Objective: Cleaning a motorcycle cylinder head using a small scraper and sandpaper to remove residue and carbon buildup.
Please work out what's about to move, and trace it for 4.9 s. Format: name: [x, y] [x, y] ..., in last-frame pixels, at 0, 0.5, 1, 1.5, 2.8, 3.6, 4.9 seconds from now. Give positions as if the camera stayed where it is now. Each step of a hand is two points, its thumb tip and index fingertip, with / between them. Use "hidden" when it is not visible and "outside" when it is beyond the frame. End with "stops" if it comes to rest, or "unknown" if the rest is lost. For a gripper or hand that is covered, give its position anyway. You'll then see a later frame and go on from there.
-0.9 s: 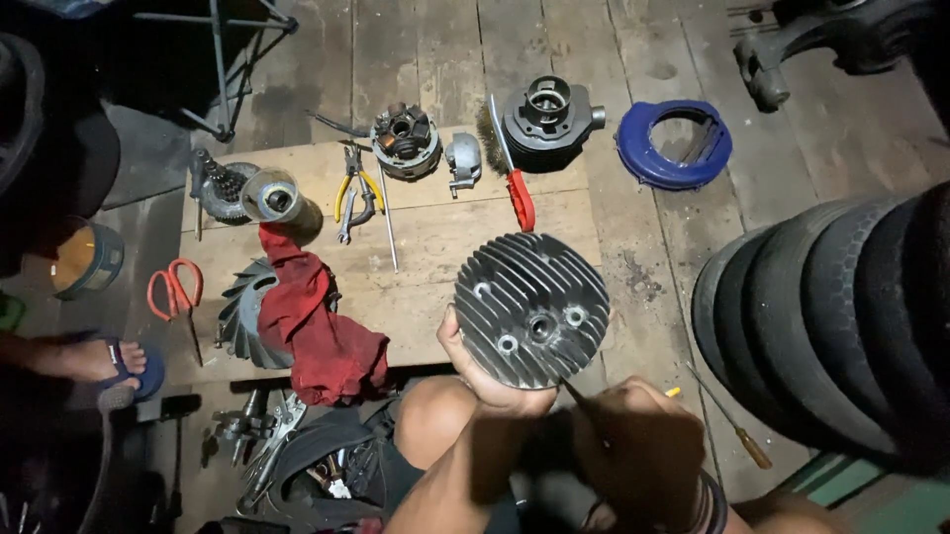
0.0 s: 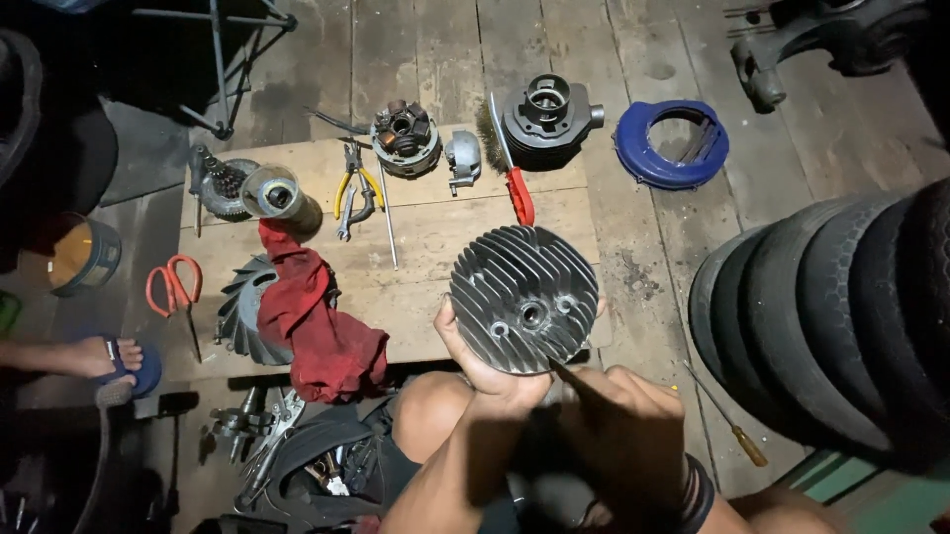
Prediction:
finned metal cylinder head: [524, 300] [524, 301] [521, 301] [522, 302] [507, 298] [515, 302] [534, 321]
flat rusty scraper blade: [589, 393] [580, 415] [572, 411] [588, 413] [619, 334] [640, 336] [717, 370]
left hand: [446, 303]/[487, 264] [452, 303]/[494, 265] [444, 306]/[487, 267] [445, 306]/[481, 270] [442, 296]/[486, 267] [479, 290]/[466, 260] [455, 305]/[502, 240]
right hand: [572, 391]/[578, 387] [565, 407]/[581, 425] [561, 401]/[577, 419] [579, 388]/[577, 399] [590, 361]/[619, 362] [605, 347]/[619, 357] [679, 369]/[682, 365]

